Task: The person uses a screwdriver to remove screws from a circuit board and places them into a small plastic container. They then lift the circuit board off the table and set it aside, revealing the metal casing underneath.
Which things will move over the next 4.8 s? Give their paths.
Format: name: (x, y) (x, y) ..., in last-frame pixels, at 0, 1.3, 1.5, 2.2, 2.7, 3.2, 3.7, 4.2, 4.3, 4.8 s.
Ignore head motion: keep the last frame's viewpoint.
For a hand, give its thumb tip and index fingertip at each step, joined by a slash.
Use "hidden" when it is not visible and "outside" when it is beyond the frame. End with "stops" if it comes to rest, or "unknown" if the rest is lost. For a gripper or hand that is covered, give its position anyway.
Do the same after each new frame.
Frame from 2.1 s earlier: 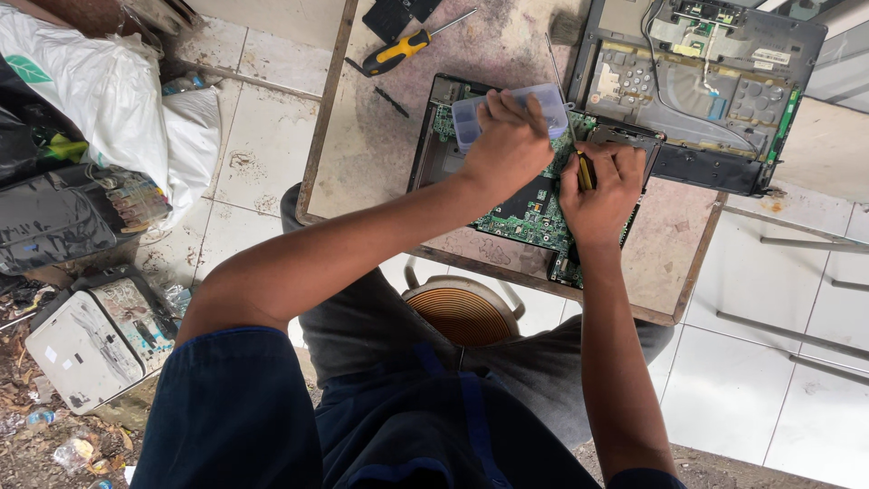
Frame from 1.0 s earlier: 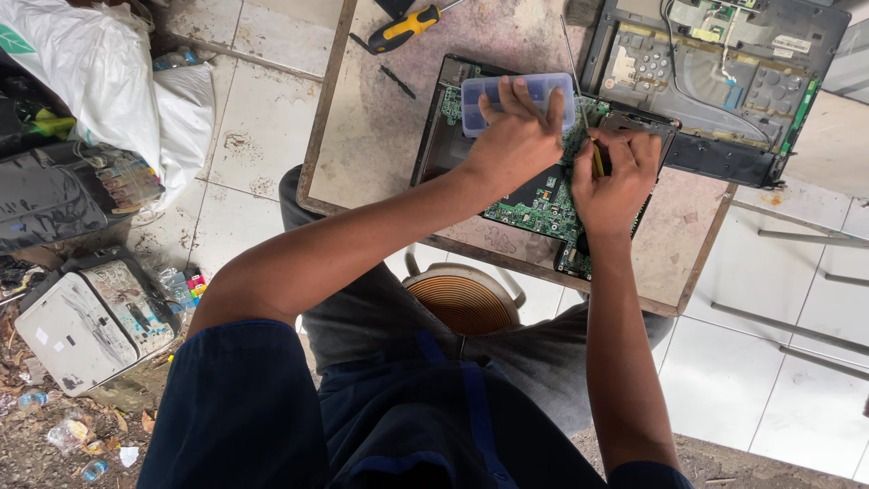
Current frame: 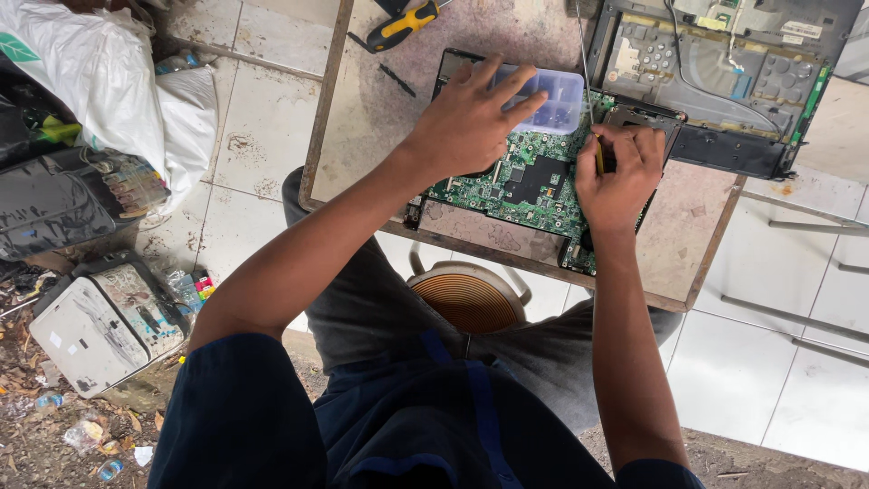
translucent purple screw organizer box: (530, 99) (546, 114) (546, 114) (551, 108) (552, 123) (541, 122) (535, 119) stops
long thin screwdriver with yellow striped handle: (593, 129) hidden hidden (567, 163) stops
left hand: (508, 134)/(544, 93) (532, 126)/(551, 99) (533, 129)/(552, 101) (548, 136)/(561, 102) (550, 131)/(550, 103) (542, 117)/(542, 95) (532, 104)/(539, 71) (529, 102)/(538, 76) stops
right hand: (596, 136)/(594, 128) (532, 138)/(548, 118) (526, 141)/(547, 119) (552, 121)/(556, 117) (541, 170)/(546, 164) (508, 196)/(502, 194) (517, 192)/(517, 188) (517, 195)/(519, 186) (515, 193)/(519, 186) (517, 198)/(524, 198)

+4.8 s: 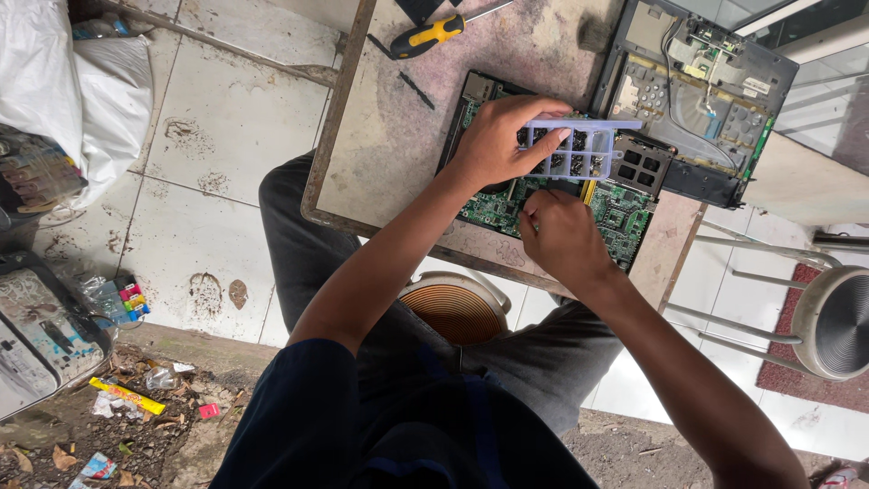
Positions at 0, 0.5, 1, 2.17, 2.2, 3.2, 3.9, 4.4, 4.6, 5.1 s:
long thin screwdriver with yellow striped handle: (589, 190) (589, 190) (589, 190) (589, 190) (589, 190) (589, 190) (741, 232) (647, 234) (631, 232) (622, 230)
left hand: (564, 132)/(573, 111) (564, 133)/(574, 109) (566, 135)/(575, 112) (565, 137)/(571, 114) (566, 137)/(571, 113) (563, 130)/(570, 109) (550, 110)/(556, 95) (556, 115)/(562, 98) stops
right hand: (523, 217)/(531, 216) (526, 217)/(534, 217) (528, 210)/(531, 211) (533, 216)/(532, 216) (532, 216)/(532, 215) (571, 209)/(615, 182) (802, 251)/(762, 264) (646, 230)/(637, 229) (627, 228)/(622, 228) (621, 229)/(617, 228)

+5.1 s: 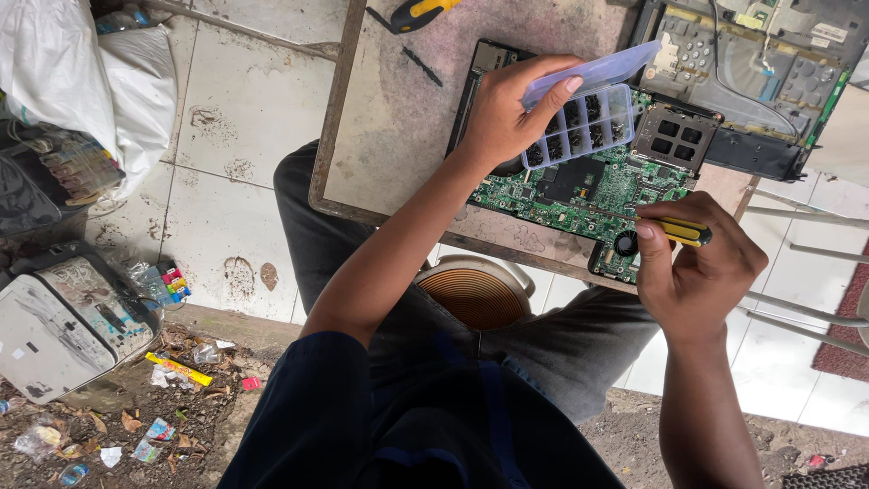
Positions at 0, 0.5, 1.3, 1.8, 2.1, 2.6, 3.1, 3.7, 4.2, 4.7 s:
long thin screwdriver with yellow striped handle: (645, 221) (646, 222) (642, 221) (637, 215) (634, 218) (662, 231) (579, 212) (589, 200) (590, 209) (574, 216)
right hand: (647, 217)/(643, 214) (647, 217)/(642, 214) (642, 216)/(638, 212) (642, 213)/(640, 206) (618, 193)/(630, 209) (638, 203)/(640, 202) (549, 204)/(552, 197) (546, 207)/(555, 196) (551, 200)/(554, 194) (544, 200)/(560, 201)

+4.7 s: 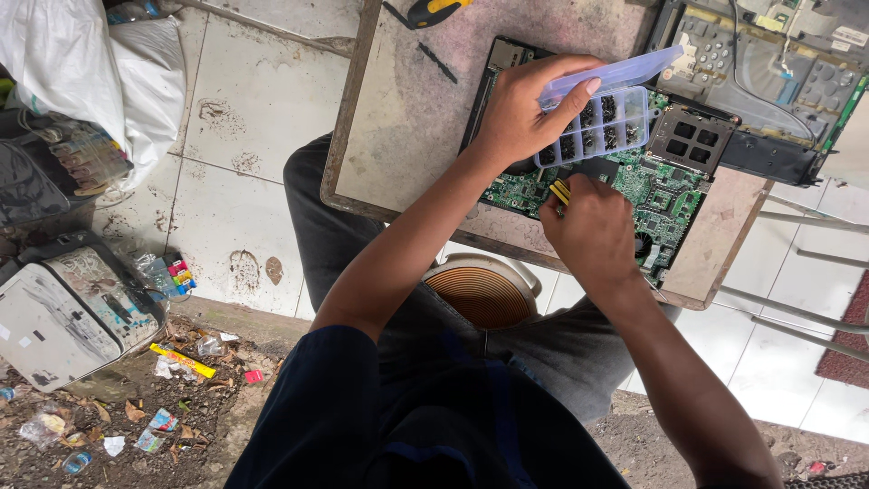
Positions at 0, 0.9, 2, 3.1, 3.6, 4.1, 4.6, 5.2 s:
long thin screwdriver with yellow striped handle: (587, 216) (666, 214) (654, 224) (654, 206) (640, 209) (586, 211) (576, 197) (708, 117)
right hand: (556, 199)/(571, 201) (652, 199)/(656, 210) (656, 212)/(649, 218) (656, 197)/(681, 186) (607, 194)/(610, 185) (557, 197)/(564, 194) (557, 199)/(571, 200) (662, 123)/(659, 120)

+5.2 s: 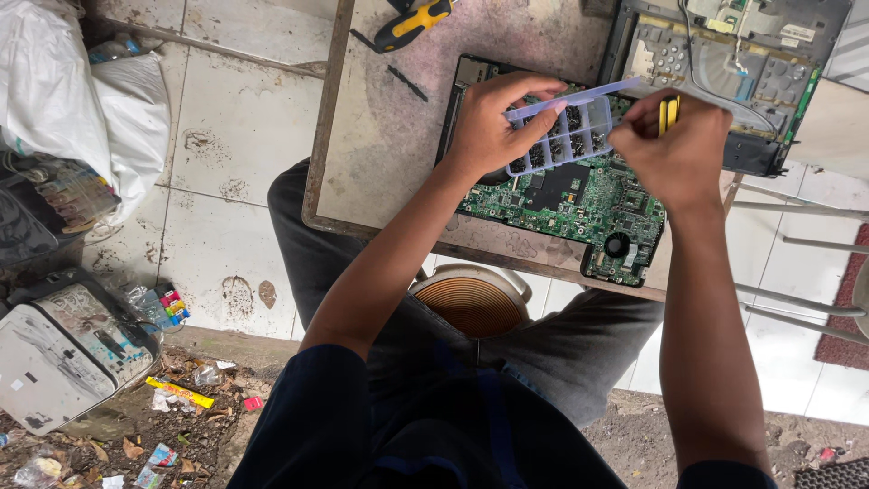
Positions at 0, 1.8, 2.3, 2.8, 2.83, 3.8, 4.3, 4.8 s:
translucent purple screw organizer box: (559, 130) (537, 70) (539, 48) (541, 28) (544, 28) (537, 25) stops
long thin screwdriver with yellow striped handle: (667, 120) (742, 265) (662, 274) (668, 278) (667, 277) (732, 255) (682, 230) (677, 231)
left hand: (562, 110)/(564, 90) (517, 108)/(533, 51) unknown
right hand: (625, 128)/(622, 126) (796, 278)/(753, 262) (700, 276)/(676, 275) (697, 275)/(675, 274) (697, 274)/(676, 273) (724, 262)/(714, 240) (669, 239)/(661, 239) (653, 252)/(648, 250)

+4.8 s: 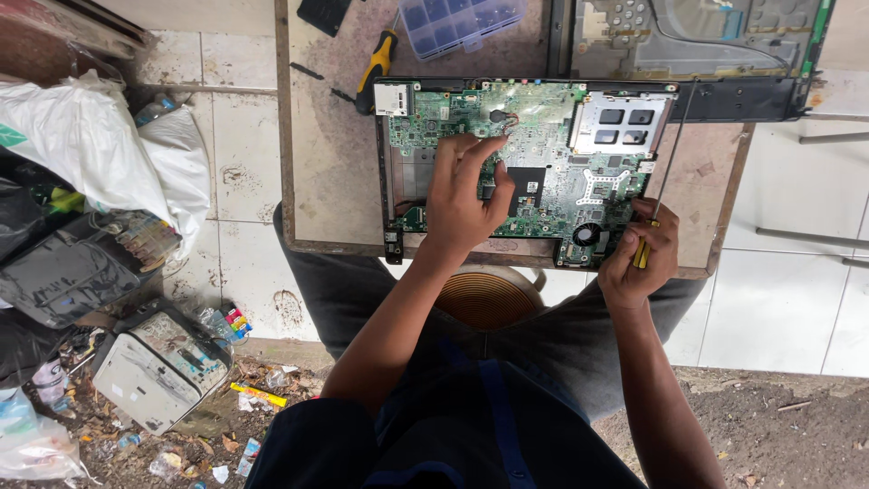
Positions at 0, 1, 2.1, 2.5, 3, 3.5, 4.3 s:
long thin screwdriver with yellow striped handle: (657, 208) (648, 206) (662, 204) (670, 208) (676, 207) (746, 231) (691, 248)
left hand: (497, 166)/(508, 137) (495, 180)/(499, 179) (531, 179)/(521, 163) (540, 186)/(529, 163) (552, 180)/(521, 150) (547, 181)/(521, 154) (508, 181)/(505, 173)
right hand: (631, 234)/(630, 232) (621, 223)/(625, 225) (650, 221)/(642, 222) (656, 228)/(655, 217) (666, 236)/(664, 215) (786, 270)/(796, 264) (741, 264)/(747, 263)

